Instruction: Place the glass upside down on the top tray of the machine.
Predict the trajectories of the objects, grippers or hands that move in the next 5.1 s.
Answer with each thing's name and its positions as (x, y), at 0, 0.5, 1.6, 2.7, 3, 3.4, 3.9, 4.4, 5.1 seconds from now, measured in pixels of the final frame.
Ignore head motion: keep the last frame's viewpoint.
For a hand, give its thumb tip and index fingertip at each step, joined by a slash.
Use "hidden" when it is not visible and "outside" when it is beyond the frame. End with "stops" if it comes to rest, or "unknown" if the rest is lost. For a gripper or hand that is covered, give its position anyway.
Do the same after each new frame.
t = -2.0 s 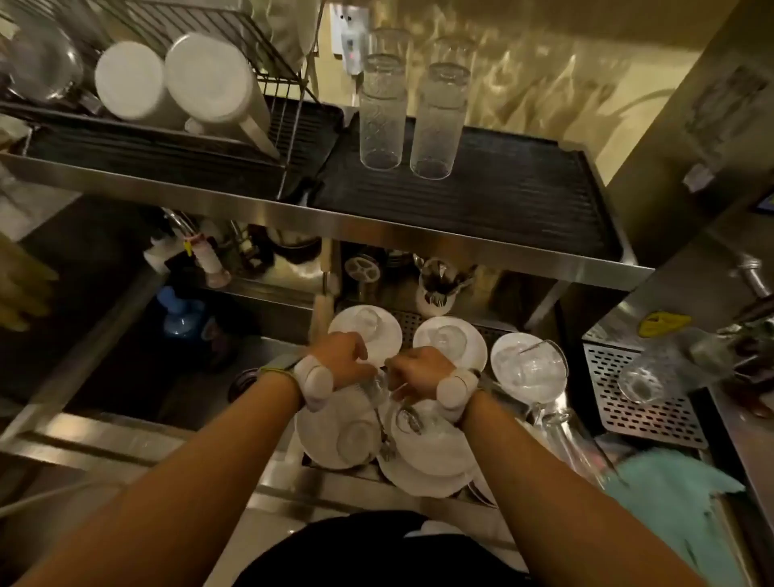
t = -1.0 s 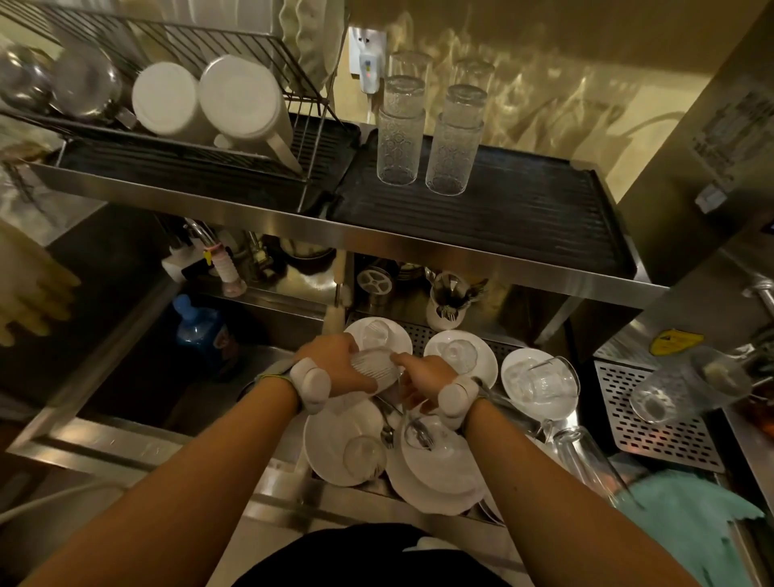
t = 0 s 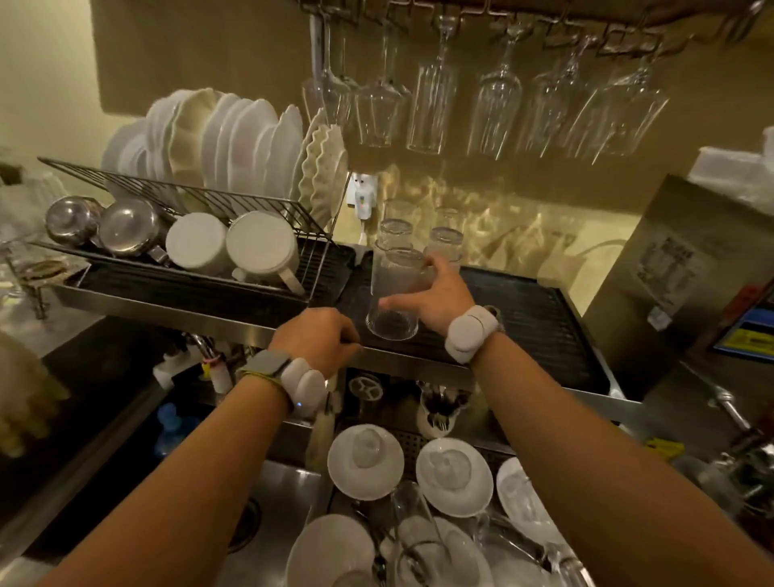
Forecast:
tall smooth glass: (416, 530) (416, 530) (425, 550) (455, 451) (463, 316) (448, 309) (439, 304) stops
left hand: (357, 343)/(358, 344) (360, 344)/(352, 345) (412, 361)/(408, 355) (407, 369)/(405, 363) (408, 365)/(406, 361) (409, 363)/(407, 360) (407, 363)/(407, 360) (423, 365)/(421, 351) (494, 375)/(497, 367)
right hand: (377, 301)/(411, 263) (362, 310)/(398, 273) (400, 504)/(422, 492) (447, 424)/(426, 437) (459, 322)/(471, 292) (430, 318)/(460, 281) (424, 333)/(450, 303) (484, 330)/(492, 343) outside/(535, 548)

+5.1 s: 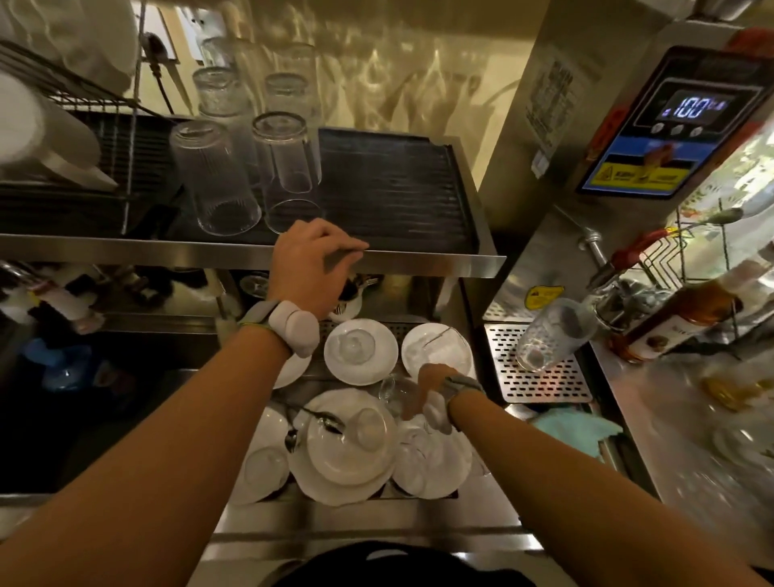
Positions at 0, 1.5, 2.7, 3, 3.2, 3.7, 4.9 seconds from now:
clear medium tumbler: (403, 396) (434, 185) (384, 121) stops
clear tapered tumbler: (478, 423) (478, 423) (478, 423) (478, 423) (478, 423) (478, 423) (442, 321)
left hand: (357, 252)/(362, 243) (385, 253)/(364, 252) (405, 249)/(373, 243) (404, 248)/(372, 243) (399, 237)/(363, 234) (403, 250)/(370, 247) (398, 246)/(369, 246)
right hand: (426, 429)/(428, 396) (423, 211)/(441, 176) (370, 141)/(397, 116) (371, 141)/(408, 126) (400, 118)/(417, 114) (463, 360)/(484, 382) (443, 331)/(422, 316)

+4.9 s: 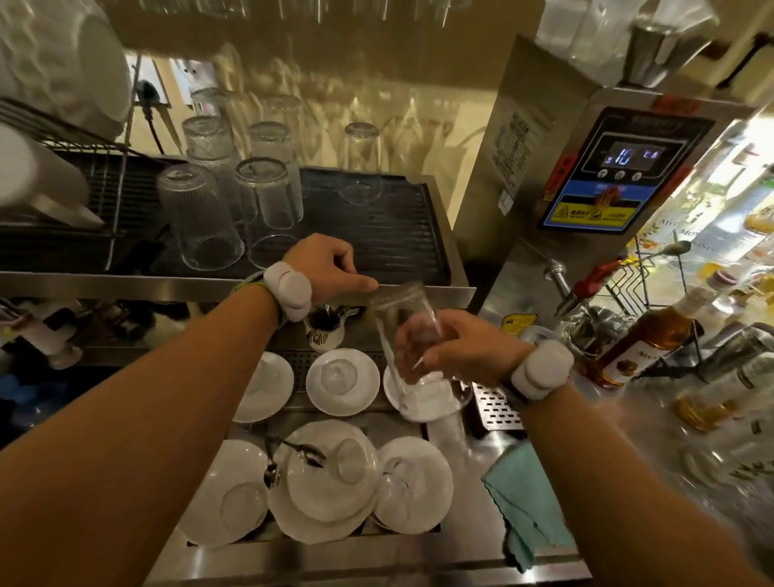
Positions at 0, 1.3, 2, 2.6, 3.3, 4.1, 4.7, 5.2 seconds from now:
clear tapered tumbler: (417, 351) (410, 198) (407, 169) (408, 163) stops
short clear glass: (421, 378) (421, 378) (421, 378) (421, 378) (417, 382) (361, 400) (393, 229) (382, 229)
right hand: (416, 362)/(397, 347) (394, 213)/(418, 191) (393, 186)/(420, 171) (399, 166)/(406, 176) (427, 410)/(410, 365) (362, 408)/(346, 378) (378, 239)/(407, 207) (377, 250)/(396, 215)

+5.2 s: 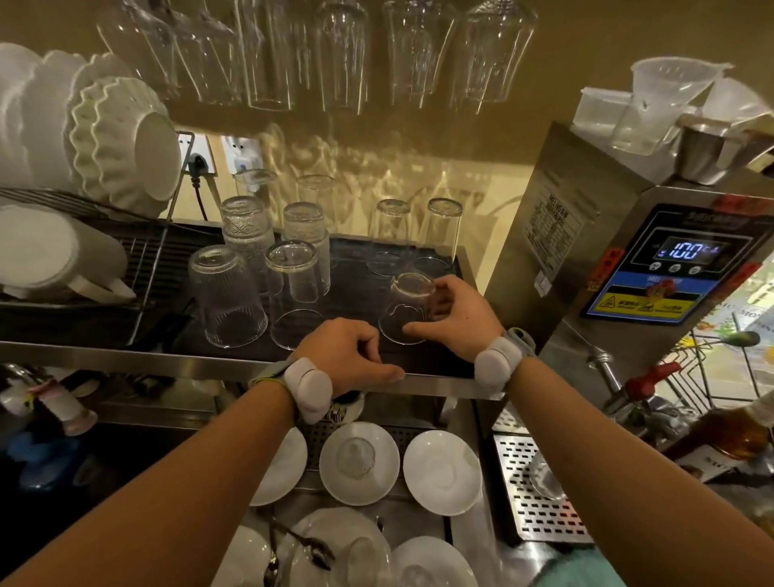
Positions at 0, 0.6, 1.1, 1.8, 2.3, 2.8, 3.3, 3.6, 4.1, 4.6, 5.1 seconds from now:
short clear glass: (409, 307) (383, 276) stops
short clear glass: outside outside outside outside (415, 548) (438, 313) (438, 312) (438, 284) (439, 277) stops
left hand: (401, 370)/(371, 364) (403, 372)/(373, 363) (401, 369)/(369, 363) (403, 371)/(369, 368) (403, 371)/(369, 369) (401, 372)/(368, 367) (401, 371)/(369, 365) (403, 370)/(369, 365) (404, 368)/(369, 363) (374, 376)/(362, 370) (284, 559)/(267, 536)
right hand: (403, 330)/(424, 292) (369, 296)/(400, 269) (407, 375)/(406, 381) (392, 571)/(424, 581) (394, 523)/(409, 537) (421, 311)/(451, 270) (423, 328)/(452, 287) (424, 297)/(451, 267) (423, 290)/(460, 263) (364, 394)/(378, 408) (339, 550)/(361, 517)

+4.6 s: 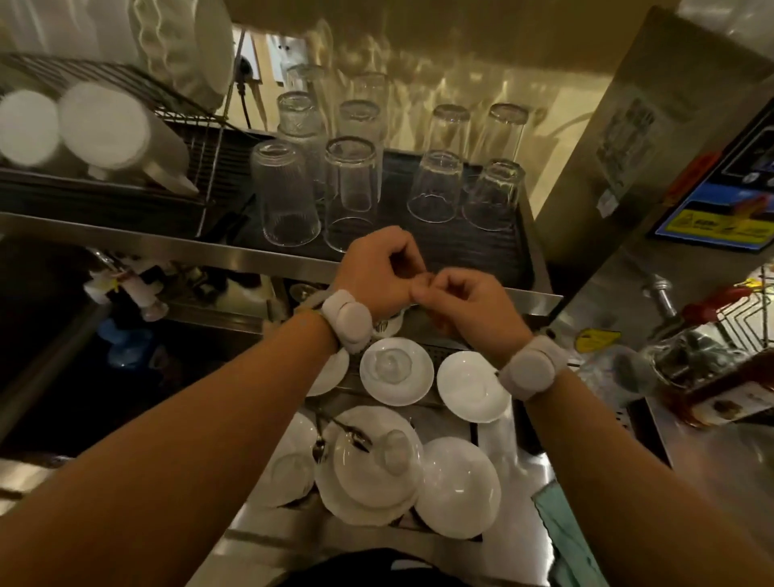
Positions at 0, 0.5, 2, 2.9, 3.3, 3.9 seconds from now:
small fluted glass cup: (393, 451) (391, 455) (422, 241) (429, 238) stops
small fluted glass cup: (290, 474) hidden (341, 266) (369, 246) (423, 211) (434, 218)
left hand: (425, 279)/(415, 272) (333, 436)/(316, 418) (340, 281)/(346, 254) (366, 225)/(369, 236) (448, 245)/(424, 188) (403, 273)/(408, 270)
right hand: (417, 292)/(429, 308) (379, 435)/(398, 413) (420, 243)/(423, 219) (424, 224)/(455, 203) (430, 194)/(415, 210) (422, 223)/(443, 182)

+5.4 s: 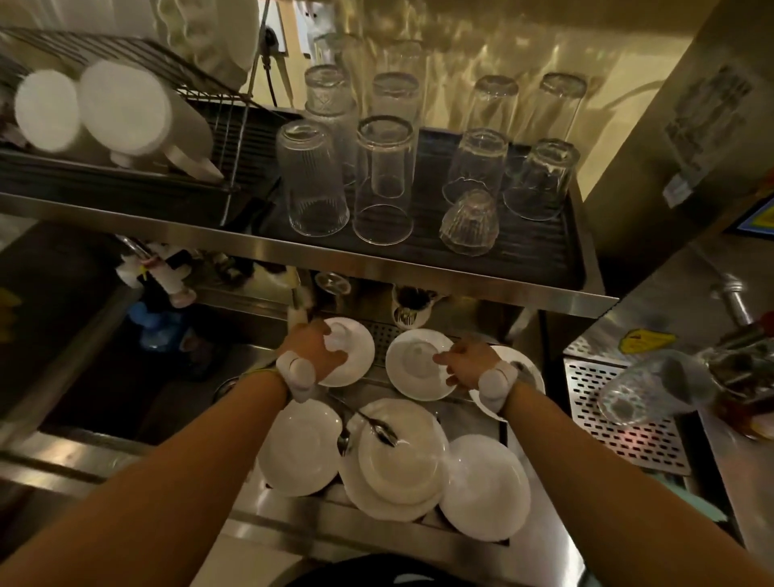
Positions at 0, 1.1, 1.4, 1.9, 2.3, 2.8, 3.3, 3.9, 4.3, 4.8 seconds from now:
small fluted glass cup: (420, 359) (412, 367) (421, 384) (547, 240) (542, 237) (547, 243) (550, 251) stops
small fluted glass cup: (337, 340) (355, 338) (373, 346) (430, 332) (442, 328) (464, 301) (547, 217) (547, 232) stops
left hand: (347, 352)/(332, 339) (371, 342)/(359, 319) (385, 320)/(382, 328) (441, 308)/(446, 314) (444, 317)/(450, 319) (464, 274)/(470, 291) (503, 187)/(541, 250) (498, 270)/(505, 273) (497, 271)/(505, 274) (519, 283)/(512, 290)
right hand: (431, 354)/(443, 354) (398, 353)/(405, 359) (413, 360)/(406, 372) (530, 258)/(549, 216) (518, 247)/(552, 210) (554, 212)/(581, 198) (548, 227)/(554, 187) (552, 210)/(559, 198) (531, 240)/(552, 200) (581, 215)/(610, 202)

